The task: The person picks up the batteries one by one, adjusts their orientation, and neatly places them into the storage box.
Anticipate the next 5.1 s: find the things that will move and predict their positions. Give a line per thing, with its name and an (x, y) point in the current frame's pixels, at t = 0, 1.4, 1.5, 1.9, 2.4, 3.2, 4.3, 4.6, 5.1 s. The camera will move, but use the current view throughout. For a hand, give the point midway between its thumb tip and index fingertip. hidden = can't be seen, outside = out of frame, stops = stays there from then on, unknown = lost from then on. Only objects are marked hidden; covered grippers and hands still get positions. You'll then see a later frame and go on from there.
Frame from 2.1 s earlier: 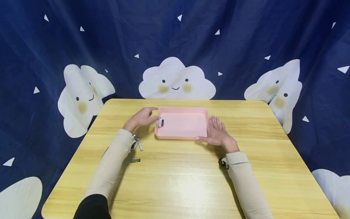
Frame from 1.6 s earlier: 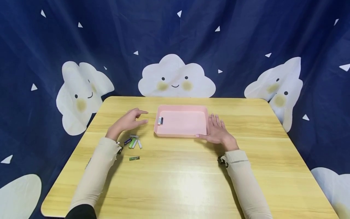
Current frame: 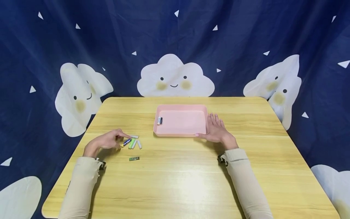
blue and yellow battery: (126, 143) (125, 143) (125, 142) (128, 133) (136, 120) (152, 114) (164, 119) stops
left hand: (124, 144) (124, 145) (123, 144) (126, 134) (134, 122) (149, 114) (162, 121) stops

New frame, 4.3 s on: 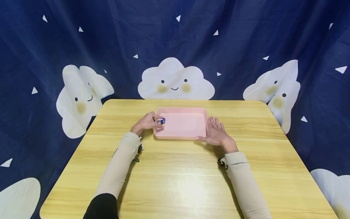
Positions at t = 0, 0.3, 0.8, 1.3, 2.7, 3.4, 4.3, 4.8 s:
left hand: (162, 123) (163, 124) (163, 124) (162, 121) (134, 130) (135, 143) (143, 143) (142, 149)

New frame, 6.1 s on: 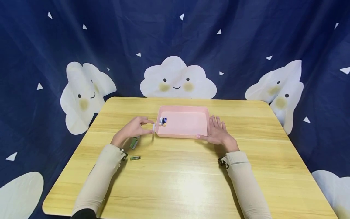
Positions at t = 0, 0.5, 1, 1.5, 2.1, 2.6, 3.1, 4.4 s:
white battery: (154, 127) (160, 118) (165, 117) (167, 120) stops
left hand: (153, 128) (160, 119) (164, 118) (166, 121) (166, 122) (167, 123) (167, 123) (142, 121)

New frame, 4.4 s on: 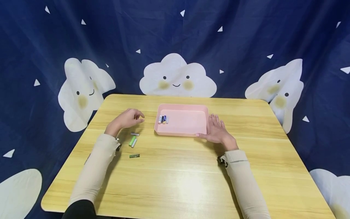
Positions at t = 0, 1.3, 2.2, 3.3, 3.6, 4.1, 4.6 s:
white battery: (135, 134) (138, 131) (145, 130) (156, 116) (161, 114) (167, 116) (169, 119)
left hand: (142, 119) (135, 128) (144, 132) (156, 116) (160, 115) (166, 116) (168, 119)

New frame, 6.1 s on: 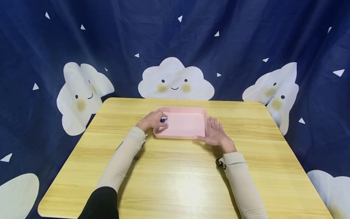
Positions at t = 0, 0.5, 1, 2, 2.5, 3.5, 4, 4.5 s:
light green battery: (131, 144) (131, 144) (131, 144) (131, 144) (130, 144) (135, 135) (139, 131) (151, 123)
left hand: (167, 122) (159, 114) (144, 119) (132, 141) (131, 142) (133, 139) (138, 135) (149, 123)

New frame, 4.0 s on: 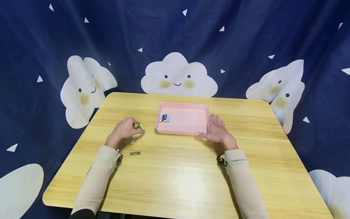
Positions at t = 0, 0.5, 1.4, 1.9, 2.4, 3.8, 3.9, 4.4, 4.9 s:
light green battery: (142, 127) (153, 118) (168, 113) (171, 116) stops
left hand: (141, 130) (151, 119) (166, 113) (169, 117) (170, 120) (145, 118) (141, 119) (131, 135) (132, 138)

